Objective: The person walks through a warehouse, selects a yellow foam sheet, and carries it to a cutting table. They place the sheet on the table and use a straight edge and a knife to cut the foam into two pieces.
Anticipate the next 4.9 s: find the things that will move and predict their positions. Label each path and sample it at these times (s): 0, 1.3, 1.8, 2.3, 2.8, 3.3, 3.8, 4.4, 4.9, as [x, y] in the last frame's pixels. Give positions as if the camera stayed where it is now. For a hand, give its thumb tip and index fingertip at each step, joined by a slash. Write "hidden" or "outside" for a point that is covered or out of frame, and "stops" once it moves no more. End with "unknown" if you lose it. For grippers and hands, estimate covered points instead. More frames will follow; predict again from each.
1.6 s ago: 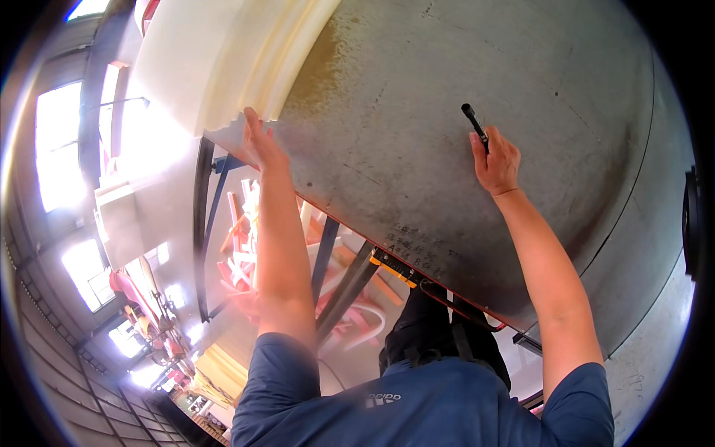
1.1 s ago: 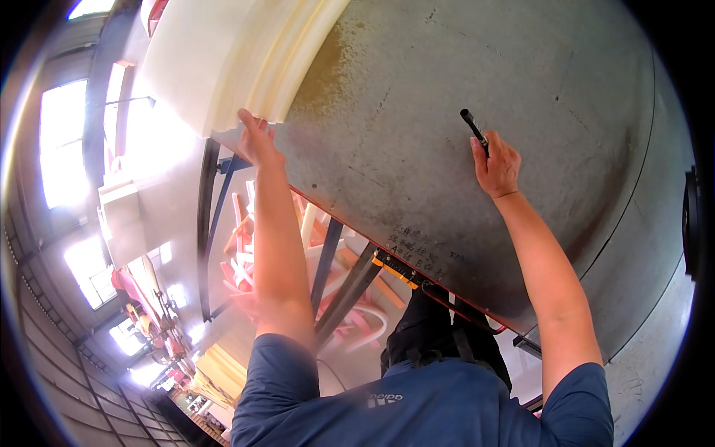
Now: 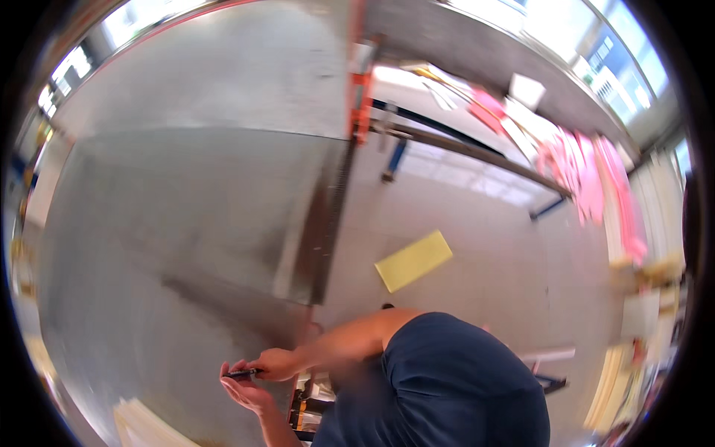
black marker pen: [242, 373] hidden [553, 239] [582, 236] [603, 208] [614, 223] [609, 200] [589, 143] [563, 125]
left hand: [221, 380]/[224, 363] [481, 219]/[480, 236] [562, 237]/[554, 244] [586, 238]/[576, 242] [607, 208]/[599, 214] [617, 227]/[611, 224] [612, 203]/[607, 203] [591, 145]/[588, 144] [565, 125]/[565, 129]
right hand: [261, 377]/[248, 371] [451, 243]/[453, 237] [538, 251]/[536, 241] [635, 221]/[642, 203] [637, 180]/[640, 171] [632, 215]/[633, 211] [622, 183]/[623, 179] [600, 142]/[599, 139] [576, 123]/[573, 121]

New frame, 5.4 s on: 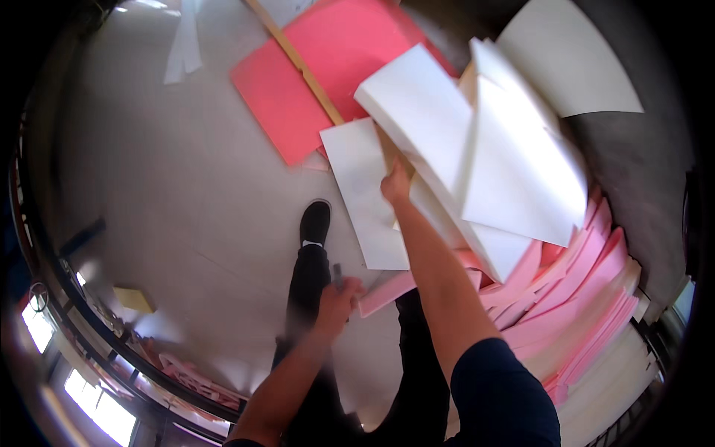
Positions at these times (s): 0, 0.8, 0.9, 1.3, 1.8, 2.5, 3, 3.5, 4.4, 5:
black marker pen: [337, 276] [391, 143] [393, 143] [388, 156] [326, 186] [223, 197] [283, 258] [242, 278] outside outside
rectangular white foam sheet: hidden [409, 167] [407, 167] [427, 147] [398, 170] [278, 173] [314, 202] [301, 278] outside outside
narrow white foam strip: hidden [446, 157] [446, 157] [432, 95] [399, 77] [309, 15] stops
bunch of white foam slabs and sheets: [486, 156] [583, 189] [582, 190] [581, 191] [580, 184] [546, 155] [509, 169] stops
left hand: [353, 280]/[359, 286] [381, 152]/[385, 135] [382, 158]/[385, 138] [393, 164]/[385, 156] [364, 186]/[354, 181] [244, 186]/[237, 180] [311, 256]/[305, 245] [270, 272]/[264, 270] outside outside
right hand: [391, 176]/[396, 156] [536, 239]/[542, 221] [538, 241]/[544, 223] [540, 242]/[547, 225] [534, 242]/[542, 225] [494, 227]/[501, 209] [384, 273]/[380, 259] [415, 363]/[411, 340] [440, 417]/[444, 413] outside/[338, 446]

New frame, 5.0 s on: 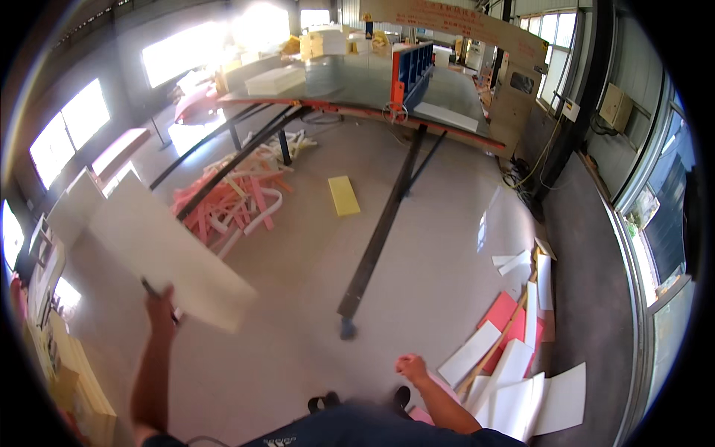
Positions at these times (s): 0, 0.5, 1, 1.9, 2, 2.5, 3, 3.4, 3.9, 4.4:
black marker pen: [152, 292] [172, 322] [178, 301] [187, 271] [188, 271] [167, 335] [156, 396] [155, 437] outside hidden
rectangular white foam sheet: [165, 255] [192, 297] [195, 246] [246, 196] hidden hidden hidden hidden hidden hidden
left hand: [170, 288]/[166, 289] [184, 313]/[186, 319] [188, 292]/[183, 294] [192, 262]/[195, 271] [191, 262]/[197, 271] [162, 312]/[184, 312] [152, 414]/[157, 396] [153, 438]/[152, 428] outside unknown
right hand: [397, 363]/[398, 361] [262, 334]/[262, 322] [250, 257]/[252, 252] [243, 246]/[243, 244] [240, 250]/[240, 248] [204, 283]/[206, 283] [165, 351]/[168, 348] [149, 370]/[150, 366] [132, 404]/[135, 401] outside/[119, 446]

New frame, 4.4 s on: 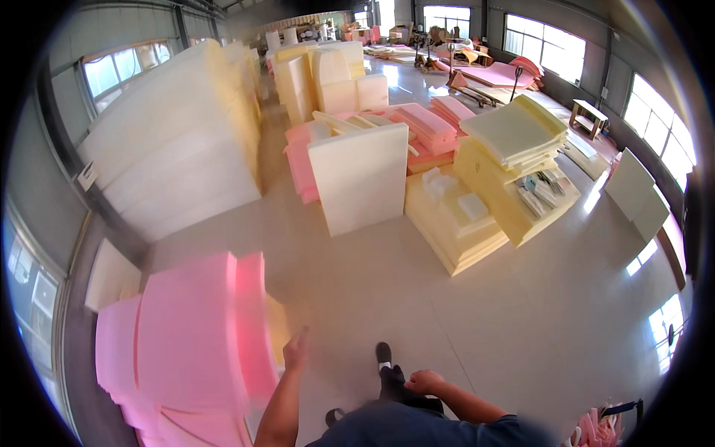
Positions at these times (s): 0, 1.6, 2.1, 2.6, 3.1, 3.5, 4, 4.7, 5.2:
black marker pen: hidden [213, 167] [238, 137] [226, 126] hidden hidden hidden hidden hidden
large pink foam sheets: [374, 113] [374, 113] [374, 113] [374, 113] [321, 134] [313, 120] [321, 138] [301, 91] [274, 75]
left hand: [306, 338]/[305, 341] [217, 165]/[219, 169] [241, 136]/[240, 139] [230, 127]/[229, 130] [222, 130]/[220, 135] [228, 129]/[226, 134] [227, 129]/[224, 134] [225, 134]/[223, 138] [247, 99]/[251, 102]
right hand: [405, 387]/[413, 386] [270, 161]/[274, 164] [265, 140]/[267, 143] [313, 136]/[324, 137] [332, 135]/[340, 137] [319, 121]/[320, 127] [312, 148]/[314, 153] [299, 90]/[301, 93] [284, 48]/[288, 48]

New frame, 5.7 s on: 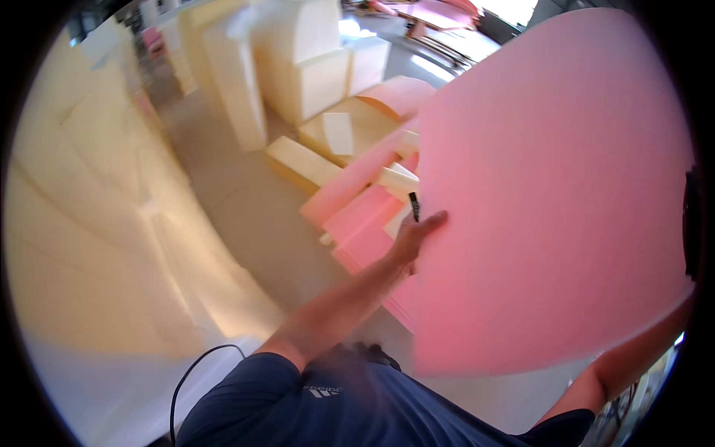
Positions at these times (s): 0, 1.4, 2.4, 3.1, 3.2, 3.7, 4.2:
black marker pen: [414, 207] [580, 350] hidden [604, 241] [603, 233] [605, 195] [588, 189]
large pink foam sheets: [547, 201] [603, 412] [640, 352] [653, 285] [653, 274] [644, 219] [621, 168]
left hand: [444, 213]/[447, 209] [583, 354]/[574, 361] [590, 272]/[587, 275] [605, 243]/[604, 247] [604, 235]/[604, 238] [606, 197]/[605, 200] [588, 188]/[587, 190]

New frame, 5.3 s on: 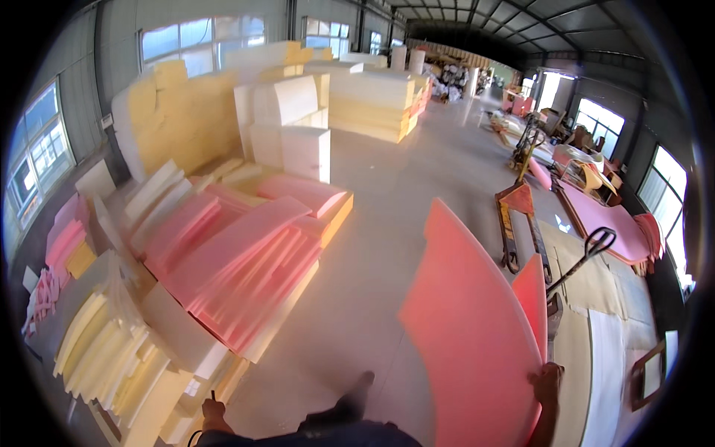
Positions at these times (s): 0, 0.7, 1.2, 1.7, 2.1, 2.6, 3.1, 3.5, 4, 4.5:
black marker pen: [213, 397] [408, 205] [371, 193] [432, 147] [407, 147] [441, 121] [439, 113] [438, 109] [434, 109] [430, 109]
large pink foam sheets: [480, 335] [465, 204] [451, 165] [471, 139] [473, 126] [473, 116] [475, 111] [473, 105] [471, 102] [468, 98]
left hand: [220, 402]/[218, 403] [413, 208]/[409, 211] [380, 194]/[378, 199] [434, 148]/[431, 149] [410, 147]/[408, 150] [443, 122]/[441, 123] [436, 115]/[434, 115] [440, 110]/[439, 110] [439, 110]/[437, 110] [433, 111]/[430, 110]
right hand: [533, 375]/[544, 379] [512, 221]/[520, 217] [500, 173]/[505, 170] [487, 145]/[491, 144] [483, 129]/[487, 130] [483, 118]/[485, 118] [482, 112]/[484, 112] [481, 106]/[482, 106] [476, 103]/[478, 103] [473, 99]/[475, 99]

